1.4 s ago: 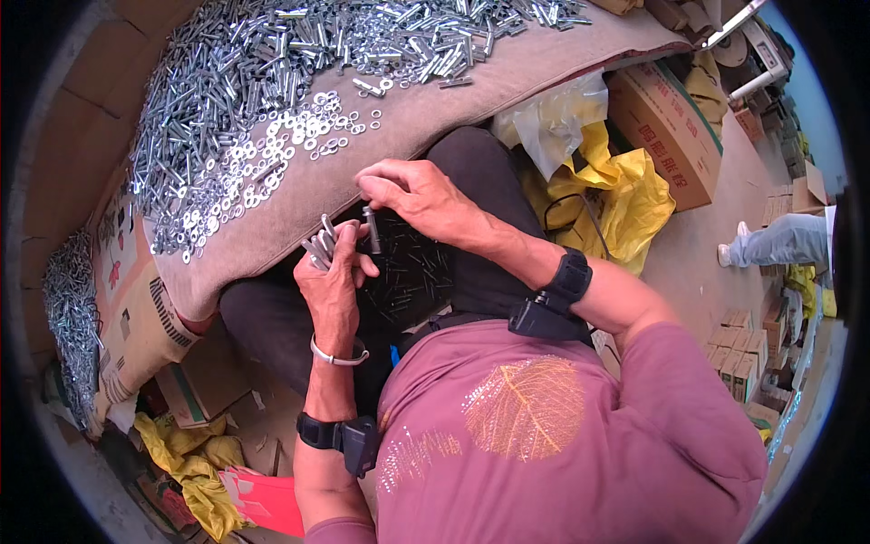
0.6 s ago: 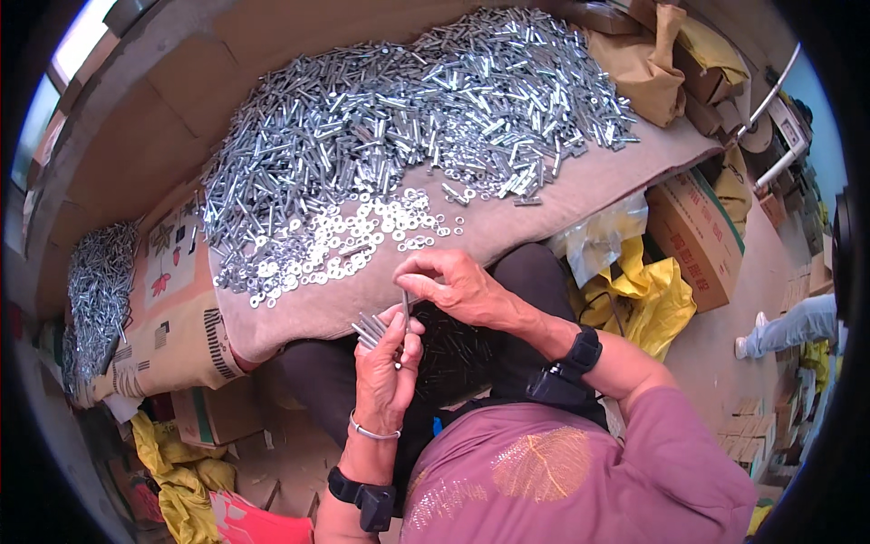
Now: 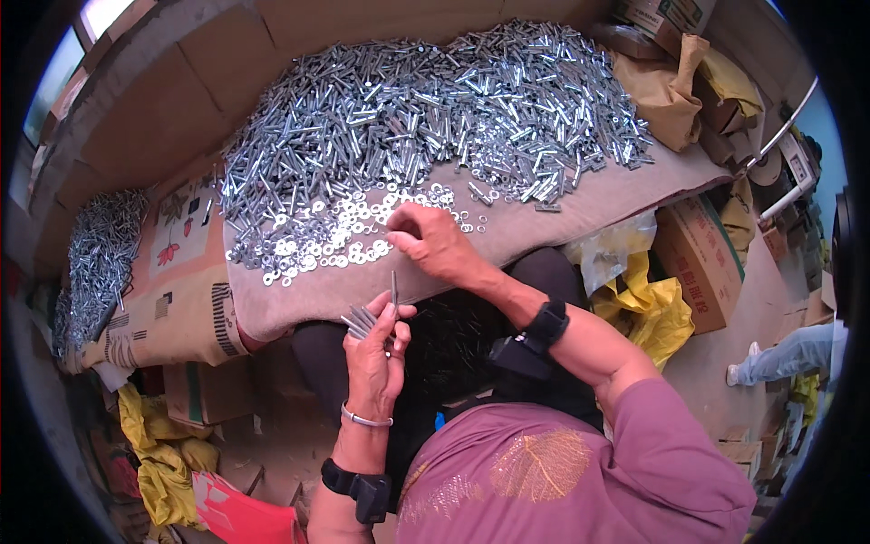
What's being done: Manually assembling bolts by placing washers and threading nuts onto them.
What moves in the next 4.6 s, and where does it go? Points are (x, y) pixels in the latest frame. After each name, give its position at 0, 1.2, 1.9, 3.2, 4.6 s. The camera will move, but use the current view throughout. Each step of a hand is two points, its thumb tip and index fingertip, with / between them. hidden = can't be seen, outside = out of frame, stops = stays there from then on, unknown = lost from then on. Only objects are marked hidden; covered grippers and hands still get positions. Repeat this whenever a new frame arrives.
bunch of steel bolts: (359, 322) (351, 328) (394, 292) (374, 300) (435, 263)
steel bolt: (394, 291) (378, 302) (429, 268) (405, 278) (470, 251)
metal sleeve: hidden (379, 305) (429, 271) (406, 283) (473, 255)
left hand: (389, 308)/(387, 294) (371, 311)/(381, 298) (421, 274)/(427, 271) (395, 284)/(404, 283) (463, 252)/(468, 253)
right hand: (393, 235)/(394, 226) (392, 253)/(385, 242) (440, 249)/(438, 242) (421, 244)/(422, 238) (511, 213)/(511, 210)

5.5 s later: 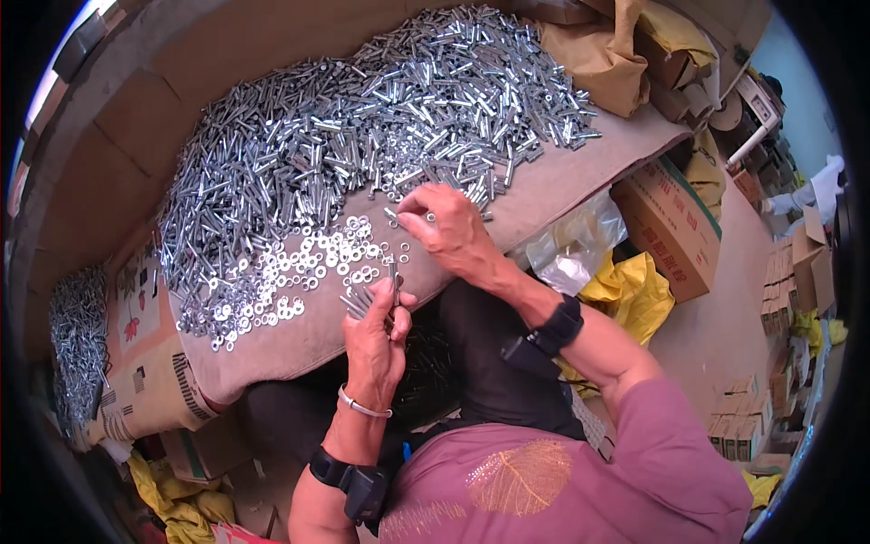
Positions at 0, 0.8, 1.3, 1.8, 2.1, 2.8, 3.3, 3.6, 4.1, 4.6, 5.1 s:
bunch of steel bolts: (357, 301) (367, 351) (374, 364) (346, 364) (361, 361) (352, 337) (370, 335) (377, 340) (355, 352) (342, 335) (386, 313)
steel bolt: (394, 279) (400, 337) (399, 337) hidden hidden hidden hidden hidden hidden hidden hidden
steel bolt: hidden hidden hidden hidden (380, 355) (384, 314) (405, 312) (413, 319) (384, 332) (369, 310) (420, 299)
metal sleeve: (394, 283) (399, 341) (398, 341) hidden hidden hidden hidden hidden hidden hidden hidden
metal sleeve: (391, 215) (391, 215) (391, 215) (391, 215) (391, 215) (397, 214) (413, 261) (419, 286) (385, 338) (370, 316) (422, 303)
left hand: (385, 284)/(392, 285) (385, 343)/(403, 340) (397, 342)/(395, 332) (376, 357)/(378, 347) (385, 363)/(392, 344) (374, 325)/(379, 317) (396, 327)/(400, 312) (405, 332)/(413, 318) (373, 339)/(387, 330) (359, 316)/(372, 313) (410, 298)/(423, 294)
right hand: (408, 218)/(409, 215) (413, 315)/(403, 305) (381, 303)/(377, 308) (395, 349)/(389, 339) (383, 336)/(379, 338) (400, 222)/(406, 209) (420, 258)/(410, 238) (428, 291)/(418, 262) (394, 317)/(378, 297) (369, 269)/(374, 263) (423, 274)/(428, 270)

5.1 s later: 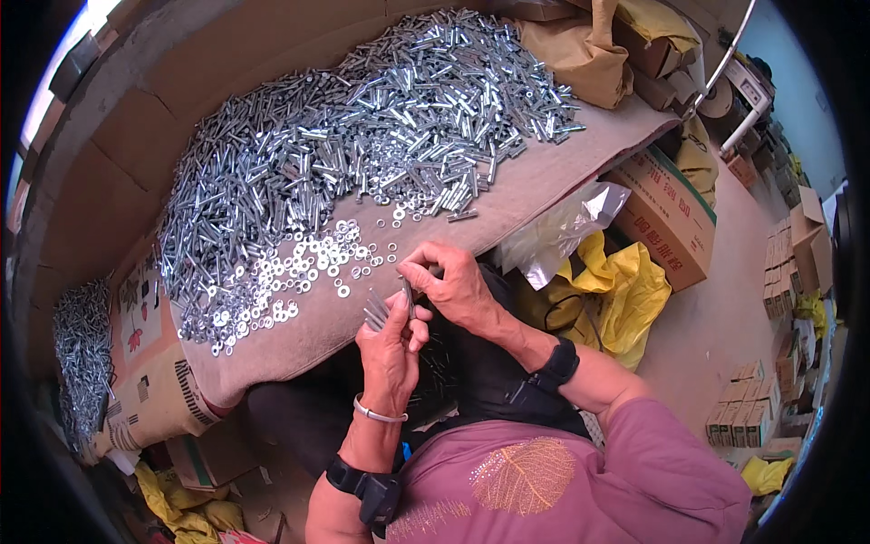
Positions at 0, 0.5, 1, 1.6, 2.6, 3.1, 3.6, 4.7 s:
bunch of steel bolts: (375, 313) (353, 316) (330, 331) (351, 323) (366, 318) (369, 309) (379, 318) (361, 347)
steel bolt: (408, 298) (382, 292) (356, 317) (381, 309) (396, 295) (399, 288) (414, 305) (399, 336)
metal sleeve: (409, 302) (383, 296) (358, 319) (382, 312) (398, 299) (401, 292) (414, 311) (399, 340)
left hand: (398, 297)/(411, 293) (374, 298)/(383, 296) (346, 313)/(358, 309) (365, 304)/(381, 297) (383, 298)/(395, 302) (391, 290)/(401, 290) (395, 307)/(414, 308) (387, 339)/(407, 336)
right hand: (408, 273)/(413, 270) (401, 206)/(401, 176) (349, 267)/(329, 242) (412, 207)/(408, 199) (449, 209)/(445, 203) (419, 239)/(416, 230) (424, 280)/(421, 276) (411, 314)/(400, 306)

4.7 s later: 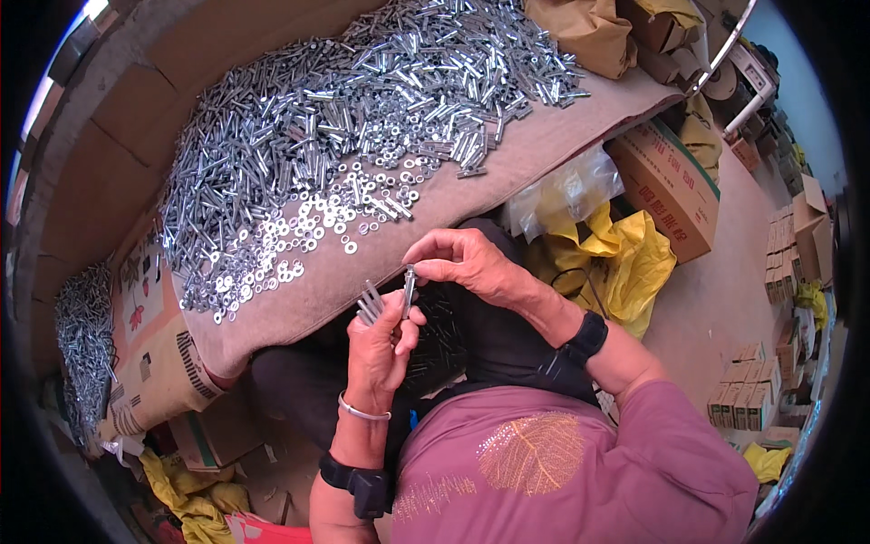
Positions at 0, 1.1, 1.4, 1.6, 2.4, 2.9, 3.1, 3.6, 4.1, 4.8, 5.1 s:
bunch of steel bolts: (368, 305) (343, 319) (361, 327) (380, 330) (364, 313) (358, 312) (353, 307) (348, 304) (375, 307) (354, 313) (337, 324)
steel bolt: (408, 292) (374, 288) (388, 296) hidden hidden hidden hidden hidden hidden hidden hidden
steel bolt: hidden hidden hidden hidden (399, 296) (392, 283) (388, 278) (384, 275) (421, 285) (394, 289) (365, 298)
metal sleeve: (408, 296) (374, 293) hidden hidden hidden hidden hidden hidden hidden hidden hidden
metal sleeve: (397, 208) (397, 208) (397, 208) (397, 208) (397, 208) (397, 208) (402, 216) (418, 239) (436, 266) (394, 286) (367, 303)
left hand: (396, 296)/(416, 293) (368, 298)/(373, 289) (383, 306)/(385, 295) (401, 305)/(402, 295) (390, 298)/(401, 286) (382, 294)/(391, 291) (380, 291)/(387, 285) (372, 285)/(379, 278) (410, 296)/(415, 289) (379, 297)/(391, 285) (356, 308)/(369, 292)
right hand: (421, 268)/(408, 262) (404, 252)/(372, 264) (384, 275)/(392, 284) (375, 257)/(360, 280) (408, 274)/(405, 272) (400, 214)/(407, 203) (401, 215)/(409, 204) (416, 220)/(419, 213) (446, 250)/(441, 252) (400, 261)/(397, 247) (383, 242)/(383, 226)

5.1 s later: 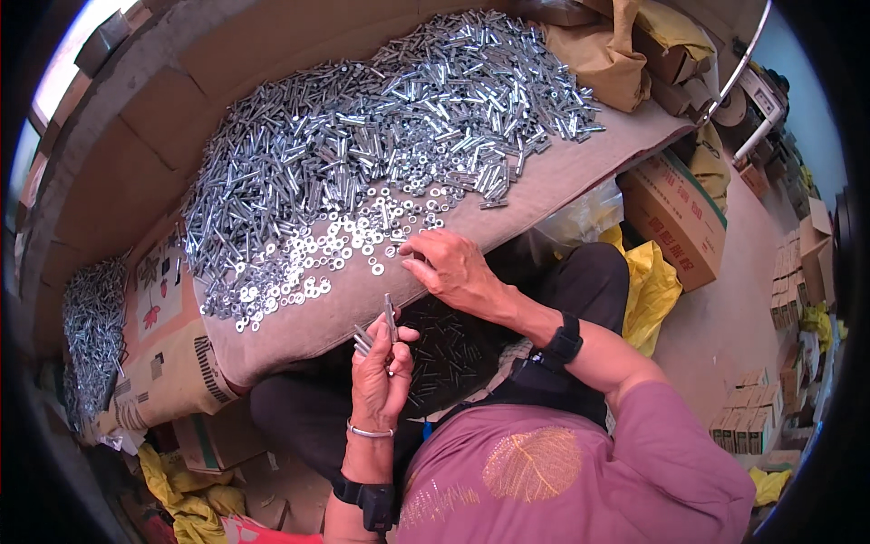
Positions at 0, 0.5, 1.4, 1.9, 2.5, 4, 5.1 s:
bunch of steel bolts: (362, 340) (365, 314) (395, 299) (389, 291) (407, 298) (390, 330) (379, 321)
steel bolt: (390, 317) (394, 292) (428, 282) (421, 264) (443, 290) hidden hidden
steel bolt: hidden hidden hidden hidden hidden (422, 311) (417, 293)
metal sleeve: (391, 322) (395, 296) (430, 286) (422, 267) (443, 294) hidden hidden
metal sleeve: (411, 239) (411, 239) (411, 239) (411, 239) (411, 239) (411, 239) (432, 279)
left hand: (382, 326)/(394, 312) (385, 293)/(396, 290) (419, 278)/(431, 276) (411, 270)/(423, 270) (434, 293)/(452, 297) (419, 307)/(431, 300) (408, 304)/(413, 298)
right hand: (410, 266)/(410, 251) (403, 247)/(401, 242) (434, 263)/(433, 256) (434, 225)/(437, 214) (458, 268)/(447, 262) (418, 283)/(421, 289) (444, 266)/(438, 261)

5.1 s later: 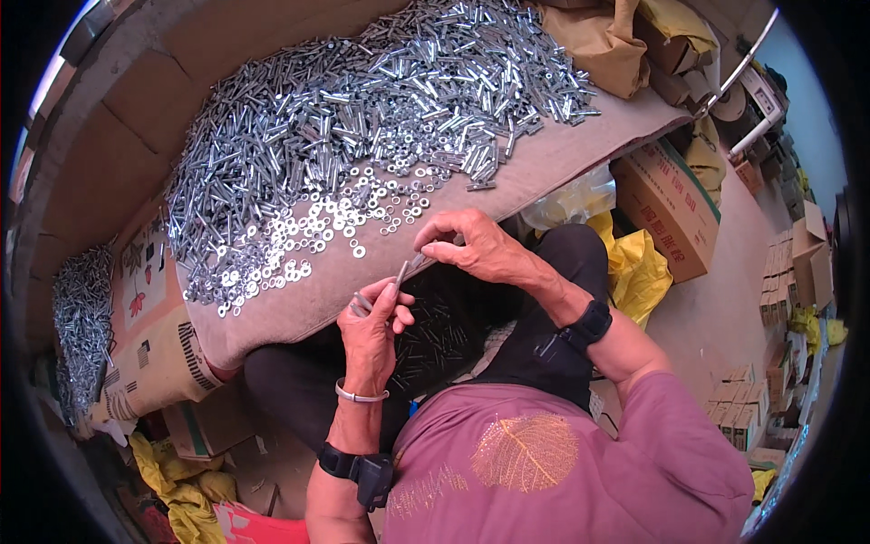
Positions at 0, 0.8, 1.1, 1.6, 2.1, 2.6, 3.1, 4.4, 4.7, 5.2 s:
bunch of steel bolts: (360, 305) (368, 305) (369, 301) (355, 314) (280, 359) (221, 393) hidden hidden hidden hidden
steel bolt: (400, 276) (410, 282) (407, 279) (391, 285) (277, 291) (215, 371) (194, 403) (193, 416) (193, 412) (198, 406)
left hand: (390, 287)/(396, 281) (399, 290)/(408, 283) (396, 284)/(406, 277) (382, 294)/(390, 287) (269, 301)/(280, 281) (221, 389)/(228, 368) (204, 415)/(208, 398) (205, 430)/(207, 411) (205, 427)/(209, 407) (211, 422)/(213, 403)
right hand: (428, 249)/(422, 244) (420, 258)/(412, 257) (418, 260)/(407, 259) (439, 240)/(433, 240) (451, 263)/(442, 263) (470, 302)/(462, 303) (471, 317)/(467, 317) (481, 329)/(480, 326) stops

